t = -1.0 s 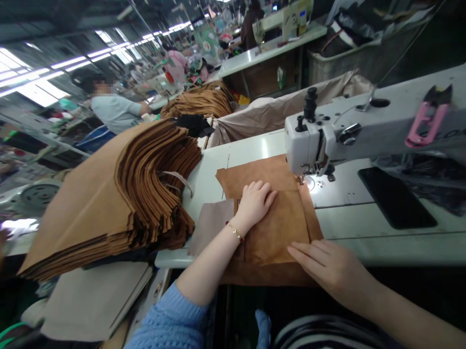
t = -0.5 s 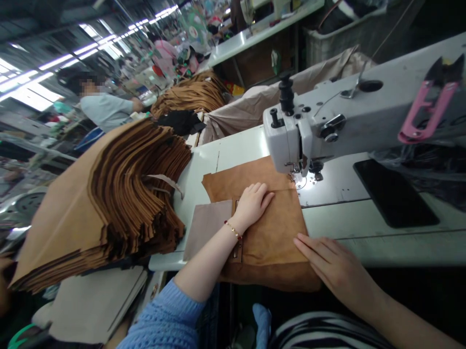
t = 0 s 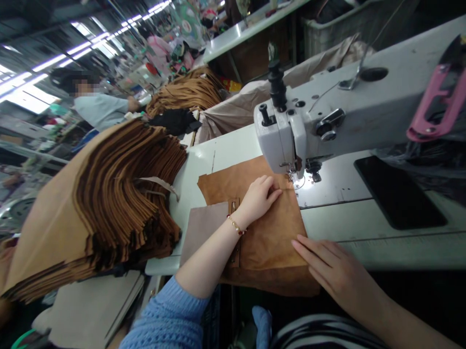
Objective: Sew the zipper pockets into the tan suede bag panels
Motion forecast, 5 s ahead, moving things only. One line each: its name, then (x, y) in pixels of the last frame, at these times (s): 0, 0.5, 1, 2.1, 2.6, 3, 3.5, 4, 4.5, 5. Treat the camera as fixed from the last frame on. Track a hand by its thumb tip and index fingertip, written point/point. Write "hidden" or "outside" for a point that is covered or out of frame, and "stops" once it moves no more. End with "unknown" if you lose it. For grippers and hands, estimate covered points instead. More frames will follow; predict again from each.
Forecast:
left hand: (280, 191)/(275, 192) (280, 187)/(275, 190) (280, 188)/(273, 189) (281, 187)/(276, 189) (281, 187)/(275, 189) (282, 187)/(276, 189) (281, 188)/(275, 189) (281, 188)/(274, 190) (281, 192)/(289, 193) (281, 207)/(294, 196)
right hand: (314, 262)/(294, 245) (315, 258)/(293, 242) (317, 260)/(294, 242) (319, 275)/(301, 258) (315, 274)/(303, 260) (314, 275)/(302, 259) (323, 291)/(304, 261) (326, 290)/(304, 262) (328, 291)/(305, 263) (305, 198)/(294, 189)

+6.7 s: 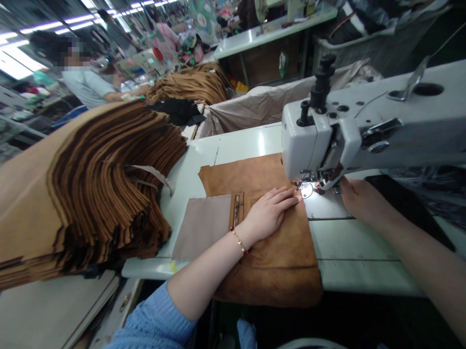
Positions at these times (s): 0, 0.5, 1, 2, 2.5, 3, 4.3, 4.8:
tan suede bag panel with zipper pocket: (259, 229) (259, 227) (260, 225) (261, 225) (258, 223) (257, 210) (256, 193) (254, 183)
left hand: (286, 207)/(300, 200) (285, 208)/(300, 199) (284, 203)/(298, 195) (288, 233)/(300, 221) (289, 228)/(305, 212) (287, 213)/(301, 200) (281, 213)/(298, 204) (280, 199)/(295, 191)
right hand: (333, 174)/(327, 191) (332, 173)/(336, 197) (324, 197)/(325, 203) (328, 279)/(309, 258) (328, 270)/(307, 254) (322, 247)/(303, 233) (315, 234)/(300, 221) (311, 214)/(298, 202)

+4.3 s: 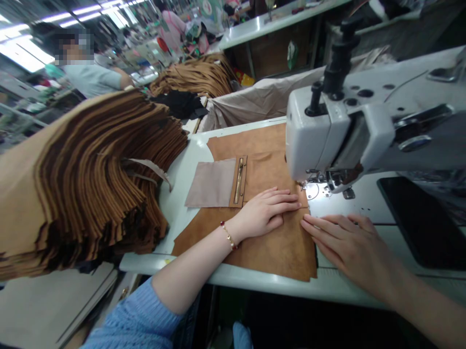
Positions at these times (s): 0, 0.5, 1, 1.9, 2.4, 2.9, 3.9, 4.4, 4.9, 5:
tan suede bag panel with zipper pocket: (256, 192) (256, 181) (255, 182) (280, 239) (281, 243) (271, 242) (280, 245) (282, 256) (285, 255) (284, 246)
gray-brown fabric strip: hidden hidden hidden hidden hidden outside outside outside outside (372, 286)
left hand: (282, 215)/(302, 206) (282, 199)/(299, 192) (275, 188)/(286, 180) (296, 230)/(299, 207) (291, 261)/(296, 231) (288, 307)/(298, 283) (295, 321)/(294, 281) (281, 308)/(297, 283) (287, 298)/(271, 296) (285, 293)/(262, 292)
right hand: (319, 240)/(303, 225) (316, 217)/(301, 204) (317, 217)/(304, 204) (339, 234)/(329, 209) (368, 256)/(352, 227) outside outside outside (446, 339)/(444, 324) (341, 314)/(346, 288)

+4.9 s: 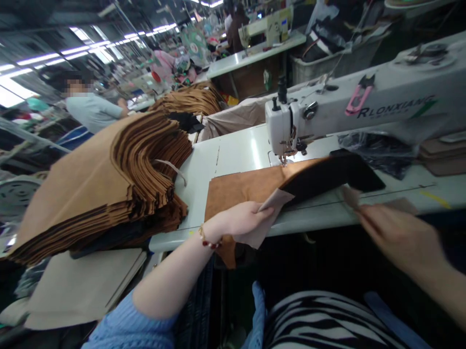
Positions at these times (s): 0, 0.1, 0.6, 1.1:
gray-brown fabric strip: (379, 204) (329, 209) hidden hidden
left hand: (276, 208)/(269, 224) (274, 200)/(263, 218) (286, 225)/(296, 217) (288, 222)/(295, 220)
right hand: (364, 221)/(366, 218) (314, 231)/(316, 217) (263, 257)/(263, 236) (264, 255)/(261, 237)

